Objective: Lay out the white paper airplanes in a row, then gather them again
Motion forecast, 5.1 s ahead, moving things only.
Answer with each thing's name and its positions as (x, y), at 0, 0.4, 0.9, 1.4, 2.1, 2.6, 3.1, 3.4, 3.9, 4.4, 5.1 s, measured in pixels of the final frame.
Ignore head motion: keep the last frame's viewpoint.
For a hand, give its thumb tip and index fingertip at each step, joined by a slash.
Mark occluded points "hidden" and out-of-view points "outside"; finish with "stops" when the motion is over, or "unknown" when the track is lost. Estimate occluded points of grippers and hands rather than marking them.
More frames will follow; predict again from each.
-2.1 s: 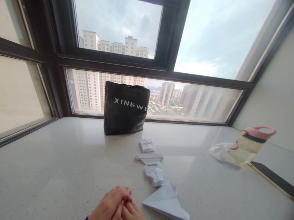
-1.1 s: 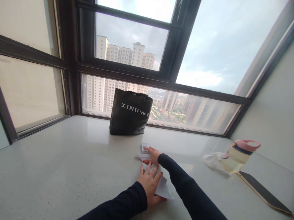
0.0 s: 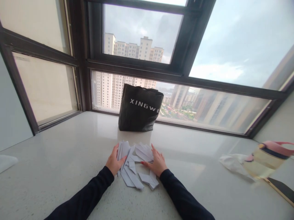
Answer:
left hand: (126, 157)/(121, 145) (122, 149)/(122, 145) (119, 155)/(119, 144) (128, 161)/(130, 148) (131, 169)/(129, 153) (124, 155)/(127, 148) (128, 163)/(128, 148) (130, 168)/(133, 154) (121, 153)/(116, 139) (125, 155)/(126, 153) (124, 163)/(127, 152)
right hand: (143, 162)/(150, 146) (149, 152)/(150, 146) (155, 149)/(153, 149) (140, 172)/(136, 153) (141, 164)/(147, 146) (147, 160)/(144, 150) (135, 179)/(138, 154) (146, 165)/(141, 154) (146, 158)/(152, 143) (146, 160)/(142, 155) (136, 176)/(139, 153)

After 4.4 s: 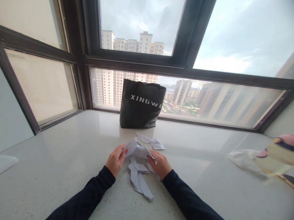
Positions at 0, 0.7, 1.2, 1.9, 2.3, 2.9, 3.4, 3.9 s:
bunch of white folded paper airplanes: (139, 160) (136, 163) (139, 153) (138, 162) (142, 159) (139, 161) (138, 157) (142, 159)
left hand: (126, 152)/(128, 150) (126, 160)/(129, 150) (124, 150)/(125, 138) (131, 166)/(132, 150) (130, 157)/(133, 144) (125, 160)/(133, 148) (127, 160)/(133, 150) (134, 162)/(133, 149)
right hand: (149, 157)/(144, 152) (139, 174)/(141, 151) (153, 154)/(149, 151) (140, 171)/(142, 150) (156, 151)/(152, 145) (144, 162)/(140, 156) (146, 164)/(142, 155) (153, 141)/(151, 141)

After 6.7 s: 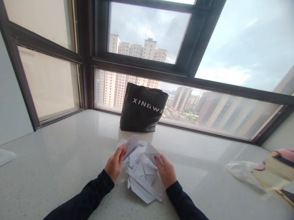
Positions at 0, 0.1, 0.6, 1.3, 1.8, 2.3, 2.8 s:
bunch of white folded paper airplanes: (142, 167) (142, 167) (136, 172) (142, 172) (135, 164) (113, 162) (109, 165)
left hand: (125, 155)/(128, 145) (125, 155)/(126, 143) (125, 161)/(128, 152) (133, 168)/(139, 156) (155, 193)/(158, 180) (112, 191)/(124, 179) (106, 182)/(109, 162)
right hand: (156, 160)/(152, 157) (160, 158)/(156, 152) (140, 180)/(141, 159) (155, 155)/(150, 157) (149, 153)/(145, 151) (131, 157)/(129, 151) (128, 153)/(128, 144)

